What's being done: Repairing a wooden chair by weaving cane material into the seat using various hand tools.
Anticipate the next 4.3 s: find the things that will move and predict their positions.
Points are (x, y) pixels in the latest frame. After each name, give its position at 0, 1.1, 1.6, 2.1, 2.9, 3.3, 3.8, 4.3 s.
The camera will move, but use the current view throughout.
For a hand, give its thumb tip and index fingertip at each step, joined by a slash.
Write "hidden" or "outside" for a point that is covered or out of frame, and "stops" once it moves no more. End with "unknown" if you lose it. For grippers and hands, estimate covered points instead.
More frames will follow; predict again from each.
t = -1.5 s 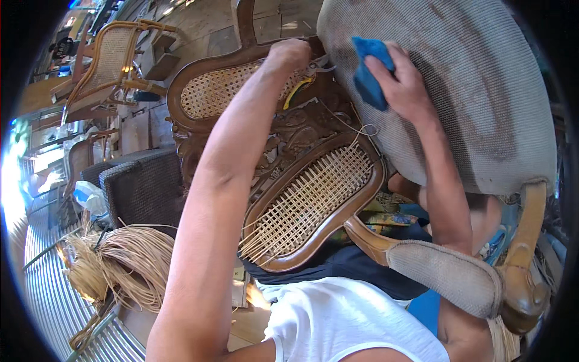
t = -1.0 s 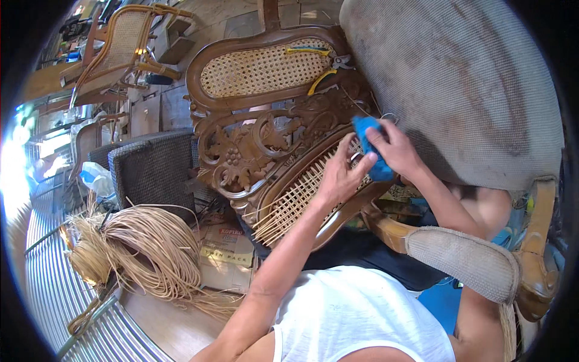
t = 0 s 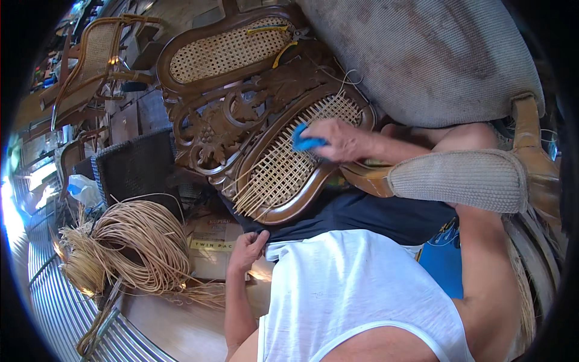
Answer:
blue sponge cloth: (305, 139) (315, 119) (331, 130) (197, 227) (318, 45) stops
left hand: (266, 235)/(264, 249) (286, 205)/(274, 206) (321, 117)/(311, 126) (193, 219)/(189, 225) (318, 59)/(295, 62) (293, 145)/(281, 139) (286, 147)/(281, 139) (295, 143)/(290, 139)
right hand: (318, 151)/(307, 139) (325, 129)/(327, 114) (355, 133)/(348, 125) (330, 121)/(327, 108) (342, 133)/(334, 119) (337, 123)/(336, 118) stops

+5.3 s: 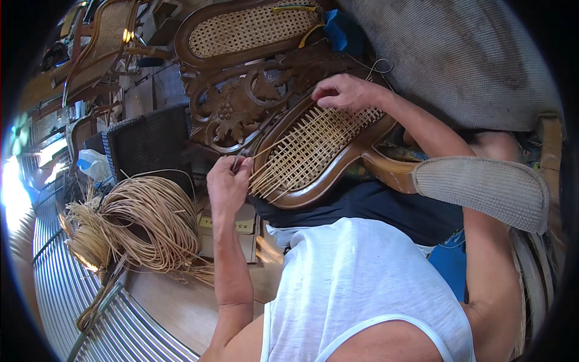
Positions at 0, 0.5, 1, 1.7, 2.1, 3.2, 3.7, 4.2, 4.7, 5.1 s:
metal tweezers: (239, 160) (242, 144) (246, 133) (264, 126) (287, 132) hidden (294, 123) (296, 132) (235, 177) (267, 115)
thin cane weaving strand: (276, 145) (264, 132) (274, 119) (288, 71) (296, 114) (305, 120) (304, 117) (300, 129) (263, 158) (275, 113)
left hand: (247, 160)/(243, 162) (237, 140)/(232, 143) (259, 115)/(264, 115) (259, 130)/(259, 137) (282, 133)/(279, 133) (290, 126)/(284, 123) (292, 131)/(283, 131) (295, 132)/(282, 138) (237, 178)/(227, 190) (262, 121)/(249, 131)
right hand: (320, 104)/(316, 98) (285, 121)/(286, 125) (283, 118)/(286, 124) (304, 79)/(302, 83) (308, 105)/(309, 106) (313, 119)/(316, 115) (312, 116)/(313, 112) (310, 130)/(308, 124) (303, 130)/(300, 127) (292, 111)/(288, 116)

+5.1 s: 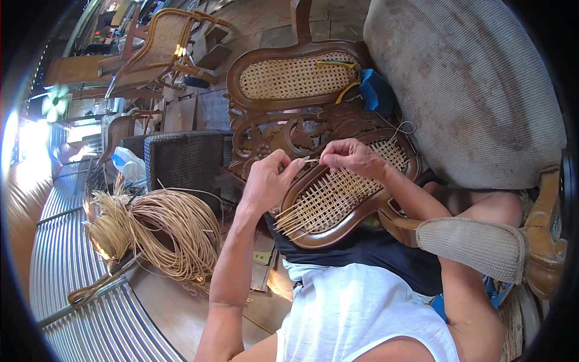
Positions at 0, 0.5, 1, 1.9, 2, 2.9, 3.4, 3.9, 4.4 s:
metal tweezers: (304, 161) (305, 179) (305, 185) (302, 187) (302, 188) (301, 184) (314, 183) hidden hidden
thin cane weaving strand: (311, 160) (322, 154) (323, 159) (340, 139) (340, 142) (336, 151) (329, 174) (329, 173) hidden
left hand: (299, 166)/(286, 172) (297, 181)/(292, 180) (298, 187)/(293, 186) (297, 188)/(291, 189) (297, 188)/(291, 189) (295, 185)/(288, 185) (307, 182)/(302, 180) (314, 178)/(312, 175) (321, 174)/(319, 170)
right hand: (326, 161)/(322, 164) (336, 155)/(331, 154) (333, 158)/(334, 158) (351, 141)/(350, 141) (350, 142)/(349, 142) (342, 151)/(343, 152) (335, 172)/(336, 166) stops

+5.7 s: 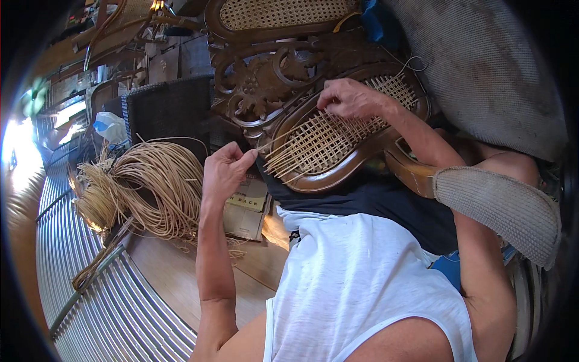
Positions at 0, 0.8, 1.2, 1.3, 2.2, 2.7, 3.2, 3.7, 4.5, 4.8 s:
metal tweezers: (256, 148) (308, 119) hidden hidden hidden (309, 119) (311, 118) (266, 142) hidden hidden
thin cane weaving strand: (282, 137) (316, 113) (318, 110) (318, 110) (318, 111) (317, 112) (317, 121) (288, 139) (310, 102) (316, 97)
left hand: (255, 147)/(245, 161) (302, 121)/(297, 119) (303, 118)/(299, 113) (303, 118)/(299, 112) (310, 113)/(306, 108) (308, 125)/(300, 125) (312, 120)/(299, 123) (270, 147)/(254, 161) (296, 122)/(299, 120) (300, 119)/(297, 115)
right hand: (329, 112)/(324, 109) (325, 107)/(327, 103) (326, 105)/(331, 102) (326, 104)/(331, 102) (329, 102)/(332, 101) (328, 108)/(330, 106) (325, 118)/(326, 113) (321, 121)/(318, 117) (321, 110)/(322, 107) (323, 110)/(324, 108)

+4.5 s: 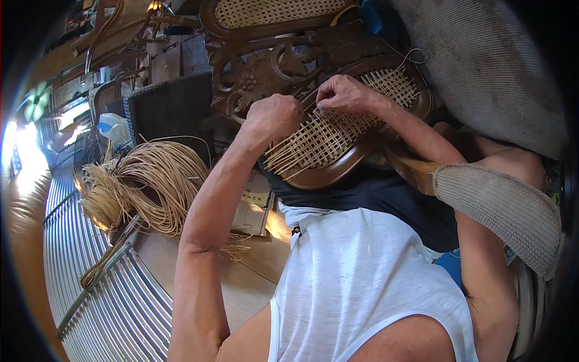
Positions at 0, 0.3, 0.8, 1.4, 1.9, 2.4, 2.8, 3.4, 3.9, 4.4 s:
metal tweezers: hidden hidden (306, 120) (298, 113) (289, 106) hidden hidden hidden hidden (305, 126)
thin cane weaving strand: (311, 97) (317, 92) (314, 113) (297, 125) (299, 104) (304, 102) (305, 100) (306, 105) (306, 109) (307, 122)
left hand: (298, 117)/(301, 116) (301, 114)/(298, 111) (304, 122)/(298, 123) (284, 130)/(269, 137) (287, 110)/(279, 113) (296, 121)/(294, 118) (292, 119)/(292, 118) (298, 114)/(298, 110) (294, 127)/(289, 123) (299, 125)/(293, 129)
right hand: (322, 105)/(323, 102) (325, 105)/(326, 103) (323, 109)/(324, 104) (321, 118)/(320, 113) (309, 101)/(305, 106) (312, 109)/(315, 102) (313, 107)/(316, 101) (315, 108)/(314, 100) (313, 108)/(315, 103) (313, 118)/(317, 112)

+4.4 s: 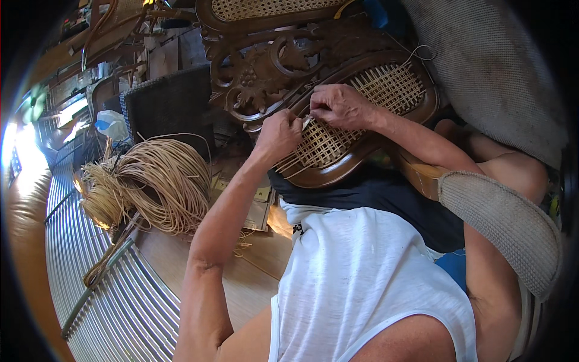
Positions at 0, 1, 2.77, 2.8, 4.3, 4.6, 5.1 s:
metal tweezers: (306, 121) (307, 120) (285, 106) (283, 107) hidden hidden hidden
thin cane weaving strand: (308, 118) (311, 116) (300, 118) (298, 119) (309, 101) (313, 97) (308, 111)
left hand: (300, 121)/(294, 124) (304, 125)/(296, 124) (282, 123)/(275, 119) (282, 122)/(274, 118) (292, 110)/(290, 107) (291, 112)/(291, 106) (292, 122)/(285, 117)
right hand: (314, 114)/(319, 108) (316, 112)/(320, 106) (332, 134)/(329, 123) (319, 119)/(317, 110) (317, 101)/(315, 98) (317, 101)/(316, 97) (316, 106)/(317, 103)

